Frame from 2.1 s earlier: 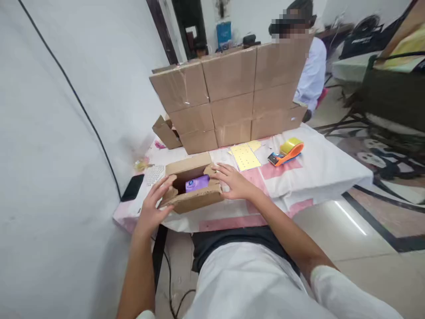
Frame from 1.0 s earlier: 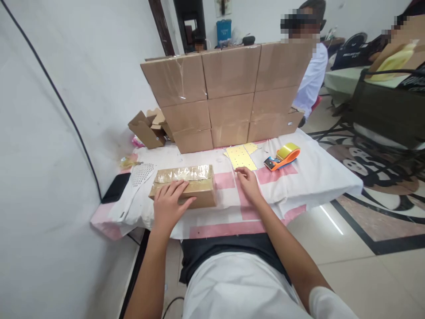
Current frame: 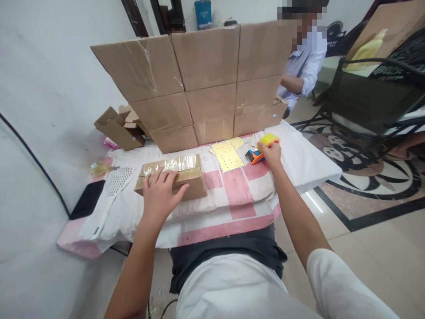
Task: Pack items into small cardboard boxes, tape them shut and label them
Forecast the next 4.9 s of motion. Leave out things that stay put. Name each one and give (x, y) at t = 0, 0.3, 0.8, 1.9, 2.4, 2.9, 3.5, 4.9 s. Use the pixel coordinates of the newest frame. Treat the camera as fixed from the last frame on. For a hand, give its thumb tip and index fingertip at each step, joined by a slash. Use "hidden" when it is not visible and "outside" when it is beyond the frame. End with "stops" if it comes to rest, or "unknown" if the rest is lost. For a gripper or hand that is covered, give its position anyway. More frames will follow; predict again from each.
orange and blue tape dispenser with yellow roll: (262, 149) (246, 161) hidden (278, 185) (291, 154) (264, 163) stops
left hand: (185, 184)/(180, 175) (220, 176)/(217, 170) (252, 184)/(247, 190) (253, 206)/(247, 211) (235, 192)/(238, 193) (218, 187)/(217, 184) (210, 190)/(209, 184) (147, 193)/(147, 185)
right hand: (259, 143)/(262, 148) (245, 156)/(241, 154) unknown

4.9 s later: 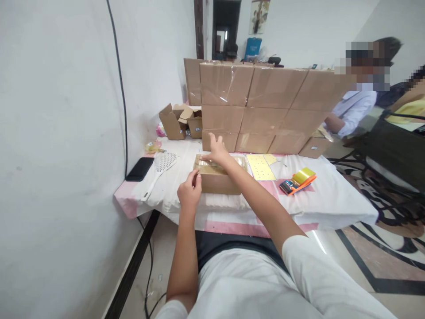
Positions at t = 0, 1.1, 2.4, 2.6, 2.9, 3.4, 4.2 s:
small taped cardboard box with purple item: (219, 175) (208, 165) (209, 167) (218, 175) stops
small white and blue label sticker: hidden hidden hidden (248, 162) (251, 161) (249, 180) (246, 182)
left hand: (199, 176)/(199, 170) (186, 170)/(188, 164) (188, 171)/(190, 164) (202, 172)/(203, 166) (200, 169)/(202, 165) stops
right hand: (201, 158)/(207, 141) (239, 165)/(240, 164) (246, 160)/(247, 164) (247, 160)/(249, 164) (252, 161)/(251, 166) (251, 179)/(247, 186) (247, 183)/(245, 186)

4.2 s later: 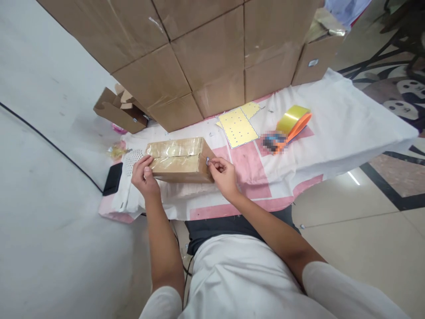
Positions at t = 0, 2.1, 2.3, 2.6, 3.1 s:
small taped cardboard box with purple item: (179, 160) (174, 163) (184, 150) (371, 52) (344, 70)
left hand: (146, 167)/(153, 158) (148, 173)/(148, 159) (157, 174)/(141, 159) (169, 170)/(161, 156) (181, 169)/(180, 156)
right hand: (208, 162)/(210, 165) (198, 188)/(208, 144) (207, 176)/(233, 132) (340, 108)/outside (320, 97)/(404, 61)

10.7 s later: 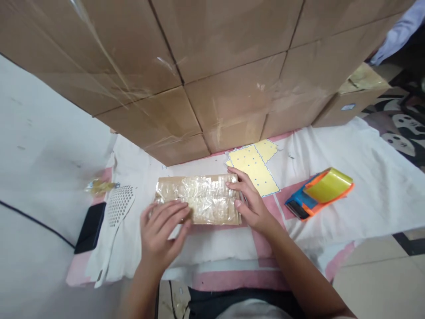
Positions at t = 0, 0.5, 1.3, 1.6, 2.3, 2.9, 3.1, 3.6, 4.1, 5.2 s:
small cardboard box with wipes pack: (198, 200) (194, 203) (170, 231) (168, 239) (171, 233) (173, 224) stops
left hand: (184, 215)/(187, 206) (192, 223)/(191, 212) (161, 256)/(160, 240) (161, 269)/(160, 253) (162, 263)/(162, 242) (131, 171)/(133, 169) (162, 168)/(159, 166) (157, 166)/(151, 164) (150, 171)/(144, 167) (179, 227)/(183, 201)
right hand: (234, 201)/(224, 187) (229, 242)/(227, 184) (225, 187)/(222, 187) (179, 180)/(177, 176) (170, 180)/(171, 177) (175, 165)/(173, 168) (177, 162)/(176, 165) (176, 163)/(174, 166) (156, 171)/(159, 174) (230, 199)/(233, 195)

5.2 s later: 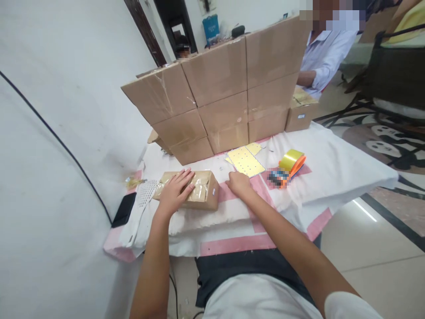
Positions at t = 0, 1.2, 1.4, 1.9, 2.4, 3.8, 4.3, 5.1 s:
orange and blue tape dispenser with yellow roll: (287, 169) (280, 171) (279, 171) (279, 173) (278, 174) (277, 174) (278, 174) (276, 182)
left hand: (193, 184)/(195, 173) (191, 182)/(193, 178) (189, 183)/(190, 183) (187, 183)/(189, 185) (187, 184)/(188, 184) (186, 186)/(187, 184) (188, 190)/(188, 187) (280, 185)/(276, 191)

